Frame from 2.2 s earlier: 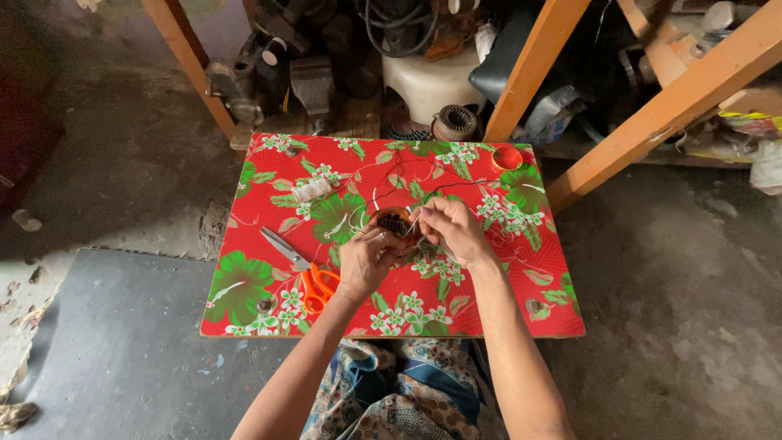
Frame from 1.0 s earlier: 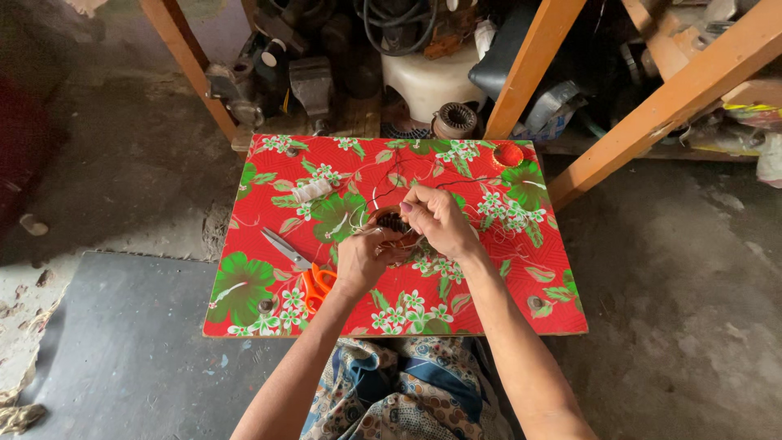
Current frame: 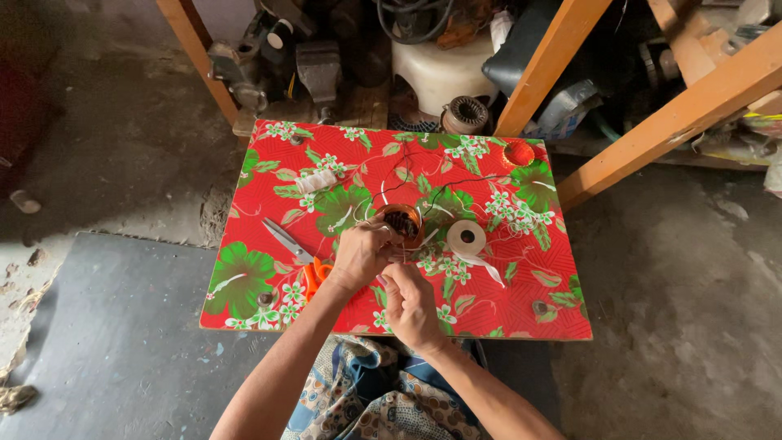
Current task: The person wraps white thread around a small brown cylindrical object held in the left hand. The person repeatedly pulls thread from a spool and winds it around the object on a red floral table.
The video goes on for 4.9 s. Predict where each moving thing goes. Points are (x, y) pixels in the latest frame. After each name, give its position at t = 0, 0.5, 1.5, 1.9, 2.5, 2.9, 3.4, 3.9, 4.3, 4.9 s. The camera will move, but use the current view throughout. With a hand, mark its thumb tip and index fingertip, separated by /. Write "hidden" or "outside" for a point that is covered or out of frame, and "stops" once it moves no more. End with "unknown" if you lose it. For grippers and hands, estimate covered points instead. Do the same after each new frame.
white thread: (398, 254) (397, 251) (401, 254) (416, 254) (424, 252) (429, 232) (408, 222) (404, 218) (438, 231) (520, 265)
left hand: (395, 252)/(396, 240) (397, 248)/(398, 240) (395, 250)/(398, 241) (400, 259)/(401, 209) (402, 257)/(407, 234) (405, 251)/(403, 235) (405, 252)/(400, 246) (409, 253)/(403, 246) (403, 244)/(407, 233) (404, 249)/(405, 241)
right hand: (383, 275)/(384, 277) (394, 264)/(392, 272) (406, 260)/(403, 273) (425, 259)/(418, 271) (432, 253)/(427, 265) (434, 217)/(432, 232) (390, 164)/(392, 179) (388, 175)/(390, 190) (389, 251)/(389, 256) (362, 322)/(373, 317)

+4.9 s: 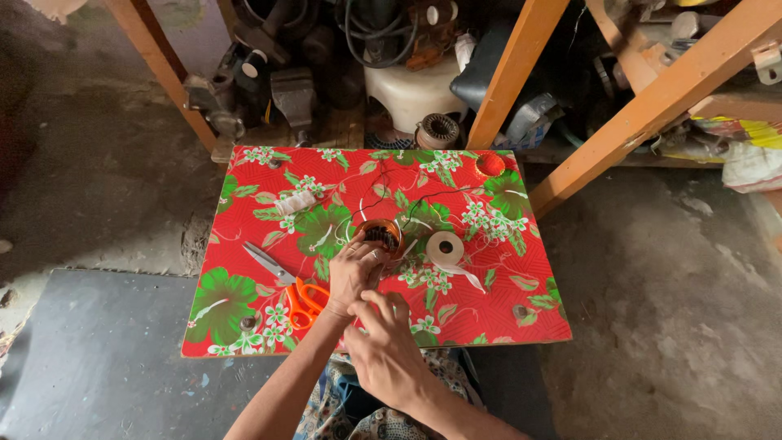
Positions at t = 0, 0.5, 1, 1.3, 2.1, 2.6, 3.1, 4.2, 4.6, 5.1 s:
white thread: (489, 259) (489, 259) (468, 212) (466, 213) (462, 298) (453, 302) stops
right hand: (343, 339)/(354, 333) (436, 210)/(442, 200) (441, 209)/(445, 210) (444, 215)/(448, 216) (415, 256)/(414, 250) (414, 254)/(410, 255) (412, 251)/(408, 254) (420, 280)/(422, 279) (416, 281)/(418, 280) (410, 278)/(411, 275)

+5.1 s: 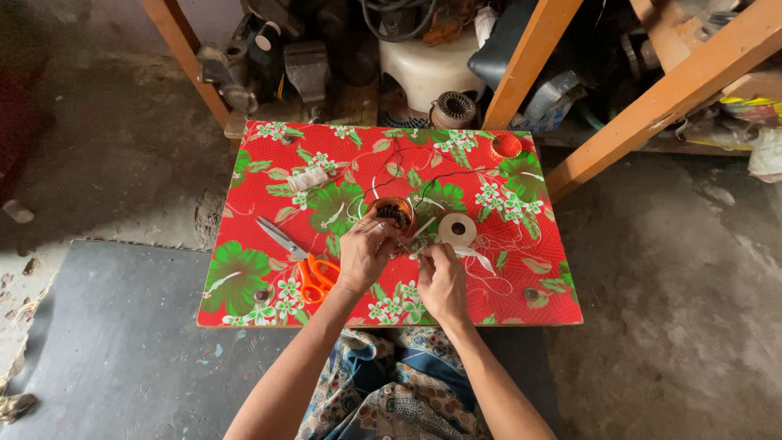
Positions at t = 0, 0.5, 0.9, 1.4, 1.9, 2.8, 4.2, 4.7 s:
white thread: (484, 276) (485, 276) (484, 276) (482, 276) (481, 275) (480, 272) (422, 207) (548, 214)
right hand: (423, 259)/(425, 255) (425, 256)/(425, 252) (422, 255)/(422, 253) (417, 255)/(416, 250) (408, 249)/(414, 246) (408, 250)/(417, 244) (428, 183)/(428, 181) (757, 200)/(751, 201)

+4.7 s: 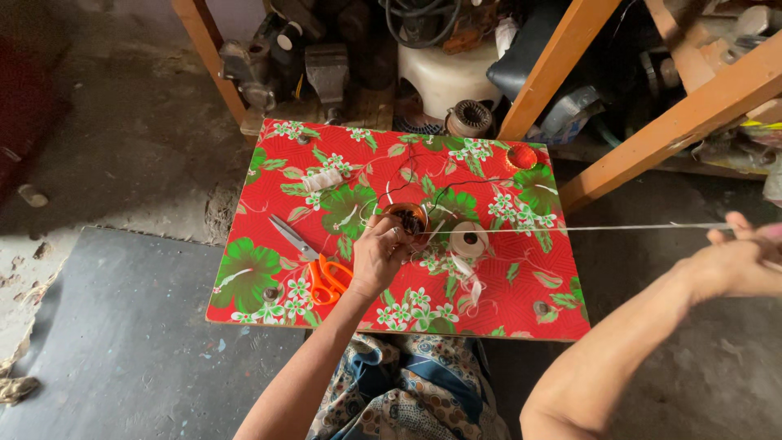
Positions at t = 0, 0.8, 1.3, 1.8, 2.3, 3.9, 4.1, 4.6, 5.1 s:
white thread: (562, 229) (445, 229) (432, 248) (420, 252) (426, 258) hidden (466, 238) (440, 254) (437, 250)
right hand: (781, 227)/(774, 228) (459, 230)/(461, 223) (441, 257)/(441, 246) (424, 268)/(424, 263) (448, 278)/(426, 263) unknown

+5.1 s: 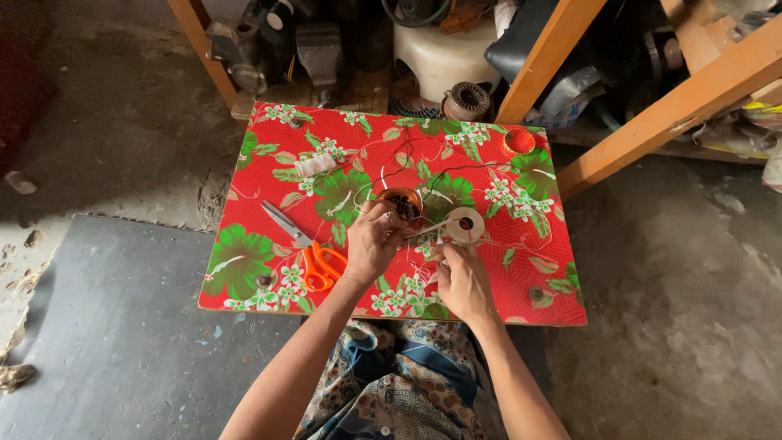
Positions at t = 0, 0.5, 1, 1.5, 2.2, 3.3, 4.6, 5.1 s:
white thread: (430, 235) (447, 238) (445, 236) (438, 229) (434, 217) (463, 211) (471, 234) (451, 235)
right hand: (434, 264)/(432, 252) (467, 274)/(456, 268) (485, 258)/(476, 252) (454, 260)/(459, 243) (470, 233)/(455, 206) (512, 203)/(517, 200) (512, 208)/(513, 189) (470, 257)/(471, 245)

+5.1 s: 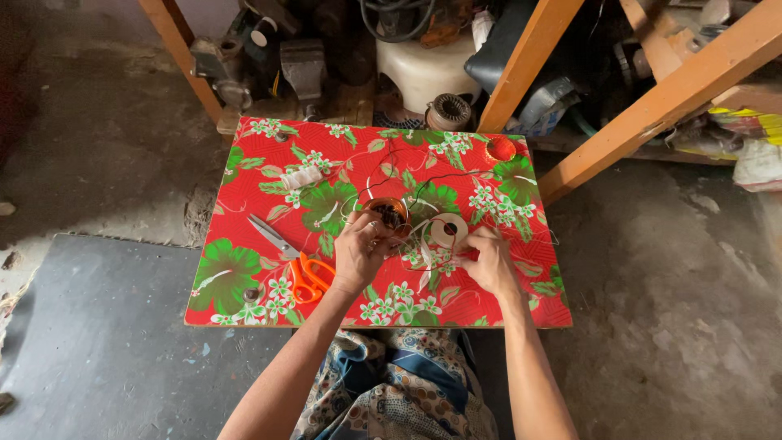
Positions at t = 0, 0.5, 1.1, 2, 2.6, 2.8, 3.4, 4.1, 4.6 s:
white thread: (440, 242) (477, 238) (504, 223) (421, 242) (425, 242) (432, 247) (436, 238) (426, 233) (423, 248)
right hand: (459, 263)/(460, 251) (544, 254)/(556, 246) (592, 194)/(602, 195) (432, 258)/(437, 255) (469, 243)/(471, 250) (474, 248)/(475, 255) (477, 237)/(476, 240) (455, 221)/(455, 223) (440, 288)/(443, 285)

